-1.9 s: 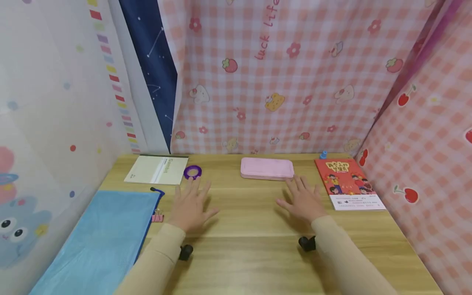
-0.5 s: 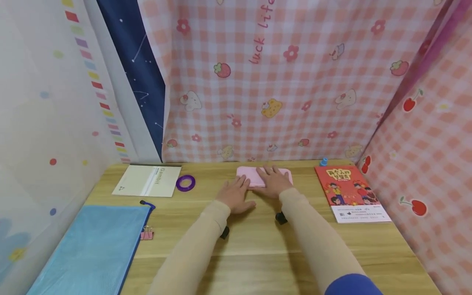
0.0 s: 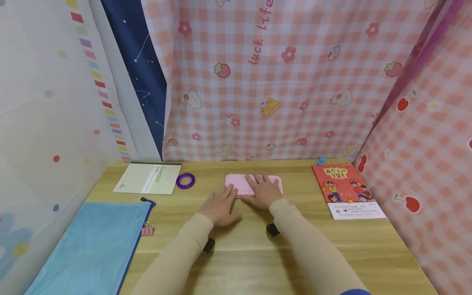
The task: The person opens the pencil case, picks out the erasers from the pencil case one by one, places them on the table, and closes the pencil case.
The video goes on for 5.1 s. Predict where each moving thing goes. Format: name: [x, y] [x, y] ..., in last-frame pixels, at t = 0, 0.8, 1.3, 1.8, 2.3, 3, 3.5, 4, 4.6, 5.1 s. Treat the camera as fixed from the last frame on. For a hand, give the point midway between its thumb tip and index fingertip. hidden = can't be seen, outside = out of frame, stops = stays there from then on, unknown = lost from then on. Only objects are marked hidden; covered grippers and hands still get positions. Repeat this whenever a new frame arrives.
pink pencil case: [254, 185] [232, 208] [222, 231] [217, 235] [216, 235] [216, 234] [216, 234] [216, 233] [217, 234] [216, 228]
left hand: [238, 199] [217, 228] [209, 233] [209, 233] [209, 232] [209, 231] [209, 232] [193, 233] stops
right hand: [242, 184] [221, 207] [211, 229] [226, 230] unknown

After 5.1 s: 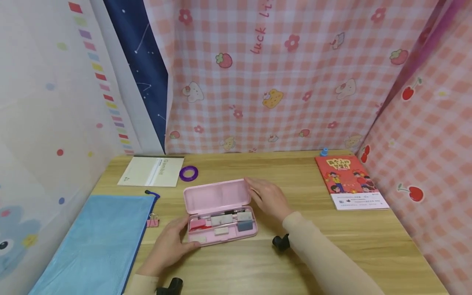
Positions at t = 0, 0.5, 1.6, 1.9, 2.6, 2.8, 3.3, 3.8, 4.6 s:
blue-grey eraser: [245, 225] [245, 225] [244, 226] [244, 226] [280, 204] [290, 198] [286, 190] stops
right hand: [245, 182] [245, 182] [244, 221] [243, 222] [276, 202] [286, 195] [282, 186] [281, 187] [276, 187]

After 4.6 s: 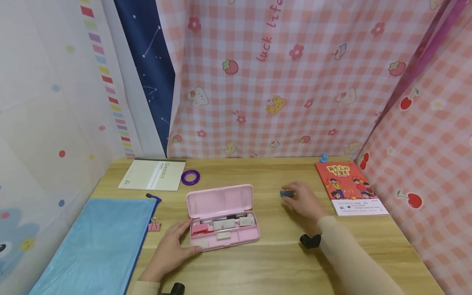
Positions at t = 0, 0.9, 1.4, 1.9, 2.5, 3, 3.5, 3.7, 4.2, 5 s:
white eraser: [246, 220] [246, 221] [246, 221] [247, 218] [280, 204] stops
right hand: [278, 191] [244, 216] [244, 215] [246, 213] [275, 199] [276, 199] [275, 201] [275, 201] [274, 199] [231, 217]

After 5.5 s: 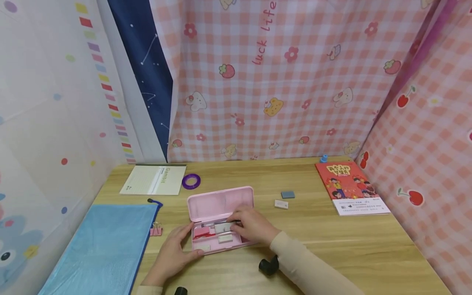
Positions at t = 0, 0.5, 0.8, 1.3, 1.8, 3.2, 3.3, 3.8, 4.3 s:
long white eraser: [228, 227] [227, 227] [228, 227] [234, 225] [280, 217] [291, 213] [291, 213] [291, 213] hidden
right hand: [228, 221] [227, 221] [227, 221] [239, 217] [281, 211] [289, 211] [289, 210] [290, 209] [262, 212]

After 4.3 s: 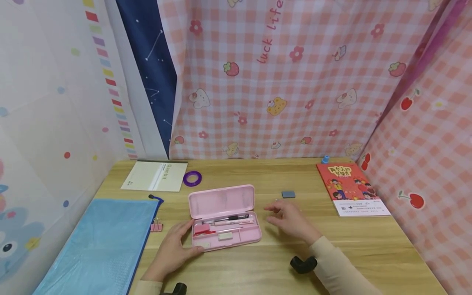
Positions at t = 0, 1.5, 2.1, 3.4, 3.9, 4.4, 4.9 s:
pink eraser: [201, 228] [201, 229] [202, 229] [267, 219] [299, 204] stops
right hand: [263, 211] [205, 225] [205, 226] [267, 214] [299, 199] stops

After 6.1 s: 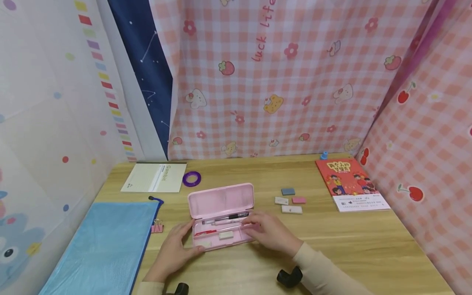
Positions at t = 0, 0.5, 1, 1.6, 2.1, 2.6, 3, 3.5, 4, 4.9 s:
small white eraser: [226, 235] [224, 236] [225, 238] [224, 239] [224, 240] [224, 238] [261, 225] [295, 222] [298, 218] hidden
right hand: [243, 223] [228, 233] [223, 238] [222, 238] [222, 238] [226, 231] [261, 221] [293, 217] [295, 215] [278, 211]

